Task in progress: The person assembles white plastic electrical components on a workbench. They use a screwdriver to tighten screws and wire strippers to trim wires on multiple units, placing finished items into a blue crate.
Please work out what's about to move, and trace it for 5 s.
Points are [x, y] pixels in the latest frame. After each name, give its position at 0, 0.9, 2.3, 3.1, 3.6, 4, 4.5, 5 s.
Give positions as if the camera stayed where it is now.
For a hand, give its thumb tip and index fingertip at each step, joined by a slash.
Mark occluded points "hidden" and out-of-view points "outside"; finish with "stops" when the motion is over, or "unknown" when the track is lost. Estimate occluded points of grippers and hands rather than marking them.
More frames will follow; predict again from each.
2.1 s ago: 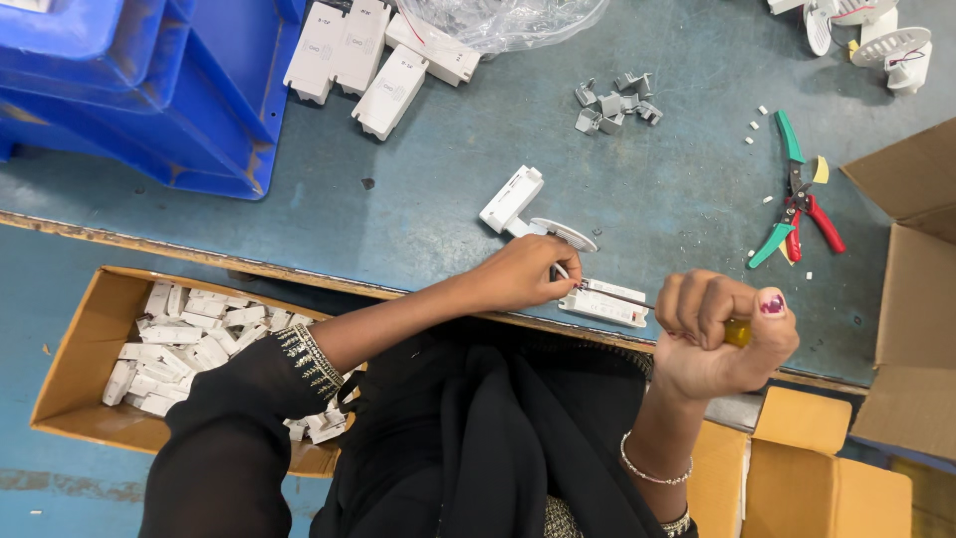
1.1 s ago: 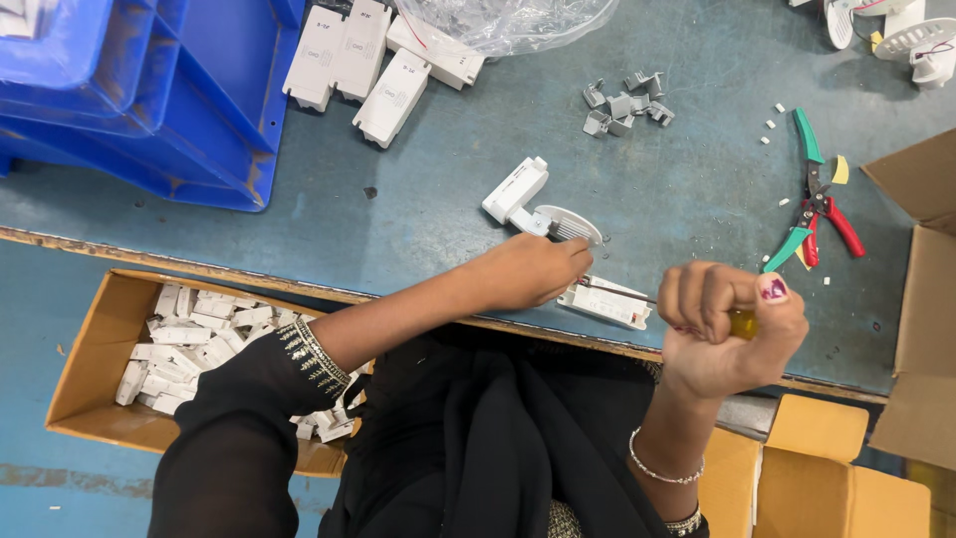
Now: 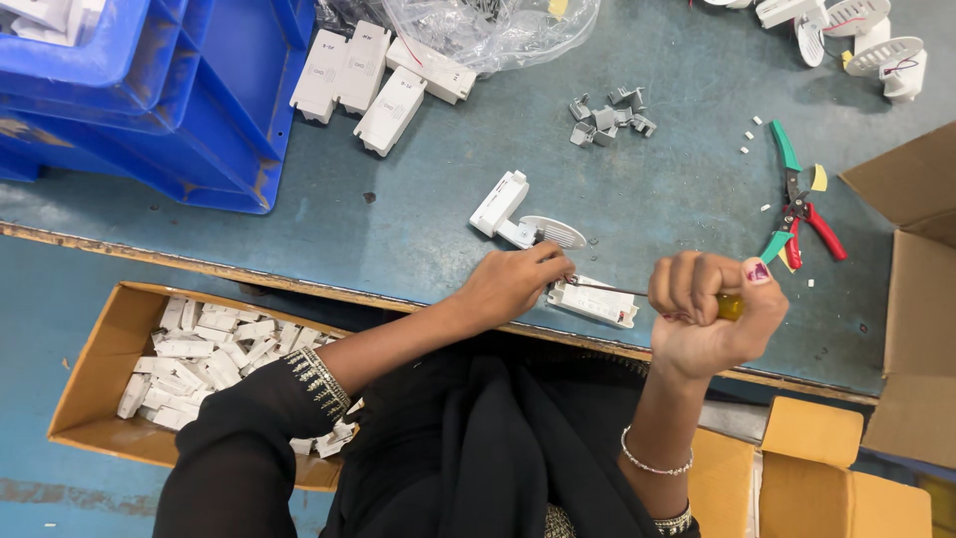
yellow-handled screwdriver: [657, 296] [716, 302] [677, 302] stops
small grey plastic end cap: hidden hidden [607, 140] [642, 259] [605, 286] [583, 277] stops
left hand: [550, 277]/[566, 271] [552, 279]/[563, 267] [546, 278]/[556, 268] [547, 279]/[556, 267] [541, 275]/[551, 265] stops
right hand: [765, 272]/[711, 324] [854, 300]/[788, 331] [596, 160]/[607, 126] [640, 255]/[616, 242] [602, 298]/[602, 277] [592, 295]/[577, 278] [577, 297]/[584, 263] [574, 294]/[583, 261]

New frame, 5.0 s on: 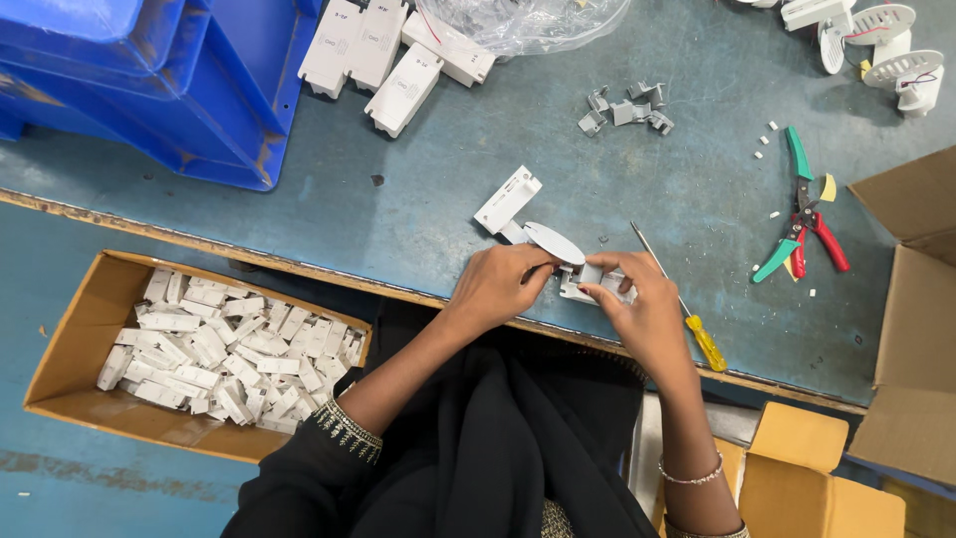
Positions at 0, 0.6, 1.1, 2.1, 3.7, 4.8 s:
left hand: [550, 267]/[559, 258] [553, 263]/[560, 253] [552, 264]/[560, 253] [568, 296]/[571, 266] [562, 288]/[569, 268] unknown
right hand: [583, 291]/[594, 258] [583, 288]/[592, 257] [587, 282]/[590, 262] [573, 303]/[589, 273] [583, 305]/[598, 273] [648, 284]/[642, 276]

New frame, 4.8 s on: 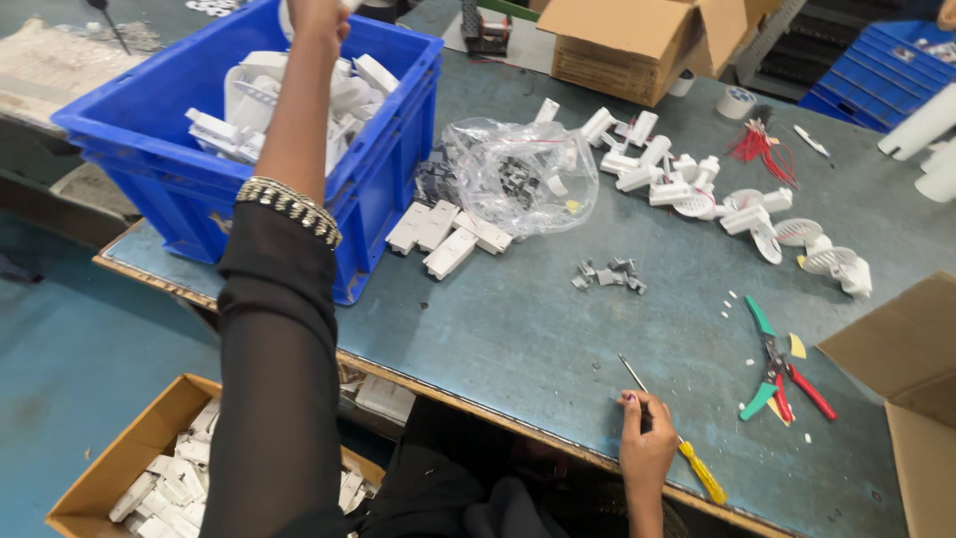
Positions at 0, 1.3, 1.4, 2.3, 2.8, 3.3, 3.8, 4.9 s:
yellow-handled screwdriver: [677, 435] [858, 465] [865, 452] [859, 444] stops
white fixture with vented disc: [754, 230] [754, 230] [754, 230] [754, 230] [754, 230] [663, 247] [638, 249] [637, 246]
white fixture with vented disc: [802, 235] [802, 235] [802, 235] [819, 235] [813, 241] [700, 234] [668, 248] [668, 248]
white fixture with vented disc: [839, 267] [839, 267] [839, 267] [839, 267] [839, 267] [839, 267] [852, 280] [647, 321]
right hand: [634, 397]/[630, 393] [862, 463]/[864, 469] [871, 452]/[876, 459] [813, 245]/[830, 217] [805, 235]/[804, 229] [695, 253]/[690, 238] [808, 287]/[818, 261] [775, 370]/[804, 349]

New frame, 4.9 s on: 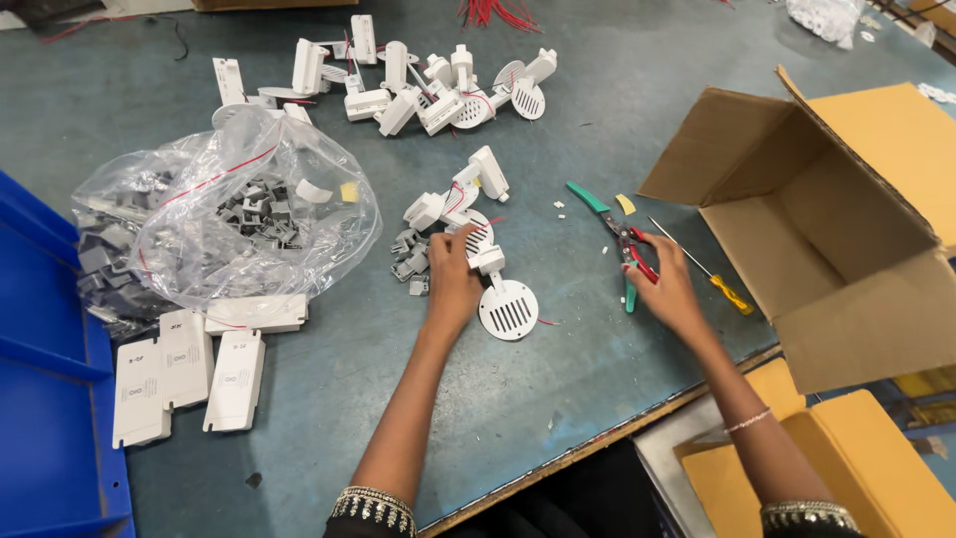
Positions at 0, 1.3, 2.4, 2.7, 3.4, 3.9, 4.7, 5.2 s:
red-handled wire cutters: [638, 254] [715, 429] [596, 419] [581, 421] [587, 418] [576, 475] [573, 491] [573, 489]
white fixture with vented disc: [448, 223] [443, 238] [471, 448] [465, 443] stops
left hand: [469, 269]/[474, 226] [432, 208]/[432, 211] [524, 451]/[527, 443] [526, 444]/[519, 439] [526, 445]/[522, 441] [527, 443]/[522, 441] [525, 448]/[524, 447] [529, 450]/[526, 449]
right hand: [629, 268]/[640, 234] [715, 449]/[708, 412] [564, 440]/[560, 423] [546, 442]/[545, 427] [546, 436]/[550, 417] [556, 490]/[537, 467] [555, 511]/[536, 490] [547, 501]/[553, 506]

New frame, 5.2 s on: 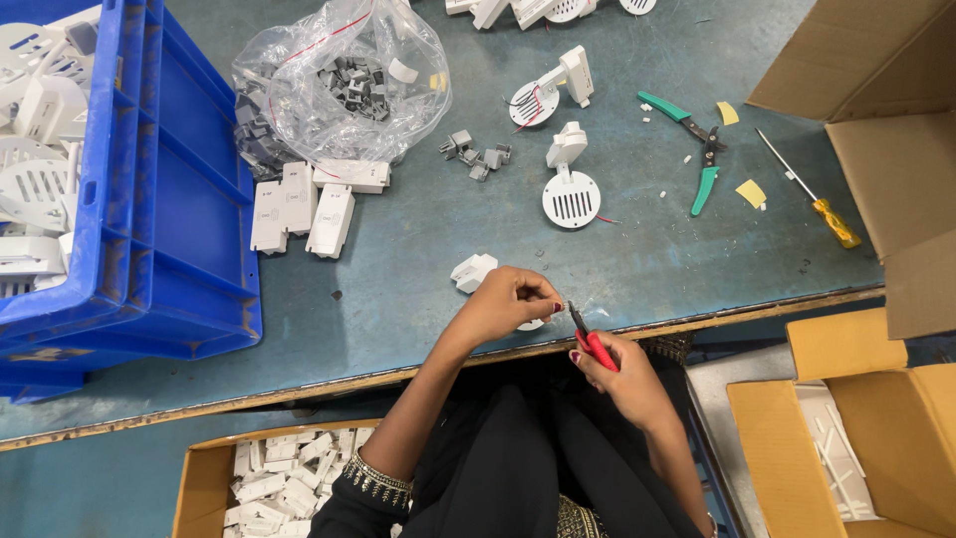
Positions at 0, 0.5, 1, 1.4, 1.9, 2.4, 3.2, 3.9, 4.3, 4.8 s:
red-handled wire cutters: [590, 341] [646, 325] [702, 322] [638, 260] [654, 256] stops
white fixture with vented disc: [500, 293] [511, 287] [671, 150] [659, 201] [622, 230] [622, 230] [622, 230] [622, 230] [622, 230] [636, 220]
left hand: [557, 307]/[557, 308] [559, 275]/[558, 278] [671, 135]/[677, 134] [635, 165]/[638, 160] [503, 218]/[508, 218] [468, 235]/[475, 233] [474, 236]/[479, 235] [470, 234]/[474, 232] [477, 241]/[479, 238] [632, 254]/[645, 203]
right hand: [573, 357]/[579, 363] [629, 336]/[618, 330] [678, 328]/[674, 311] [622, 272]/[643, 238] [640, 263]/[666, 219] [501, 371]/[499, 326] [491, 336]/[491, 306] [496, 350]/[496, 325] [637, 356]/[618, 345] [667, 275]/[700, 230]

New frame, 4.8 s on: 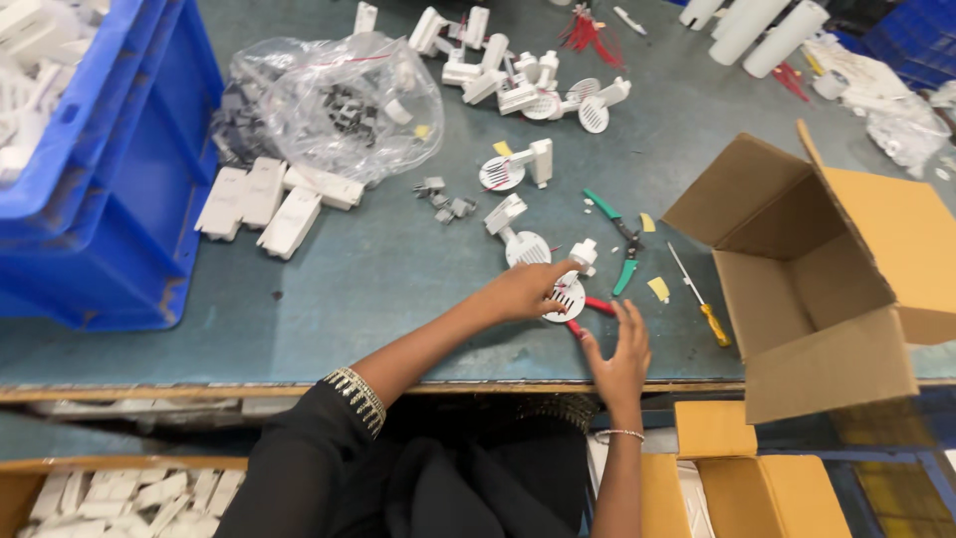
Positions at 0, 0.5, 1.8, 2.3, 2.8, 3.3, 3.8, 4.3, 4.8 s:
red-handled wire cutters: [583, 312] [589, 334] [717, 393] [614, 375] [558, 324] [568, 329] [555, 327] [571, 326] [574, 327]
white fixture with vented disc: [569, 282] [587, 291] [607, 244] stops
white fixture with vented disc: [518, 238] [518, 238] [518, 246] [480, 259] [485, 299] [468, 320] stops
left hand: [560, 311]/[578, 271] [593, 295]/[598, 291] [522, 281]/[552, 244] [510, 222]/[503, 252] [521, 293]/[509, 271] [512, 332]/[507, 328] [517, 324]/[517, 324] [519, 326]/[517, 336] [519, 321]/[510, 327]
right hand: [583, 336]/[614, 304] [570, 340]/[603, 302] [738, 411]/[694, 366] [605, 380]/[601, 354] [550, 321]/[542, 310] [547, 334]/[553, 321] [528, 336]/[535, 321] [540, 329]/[552, 318] [541, 329]/[553, 318]

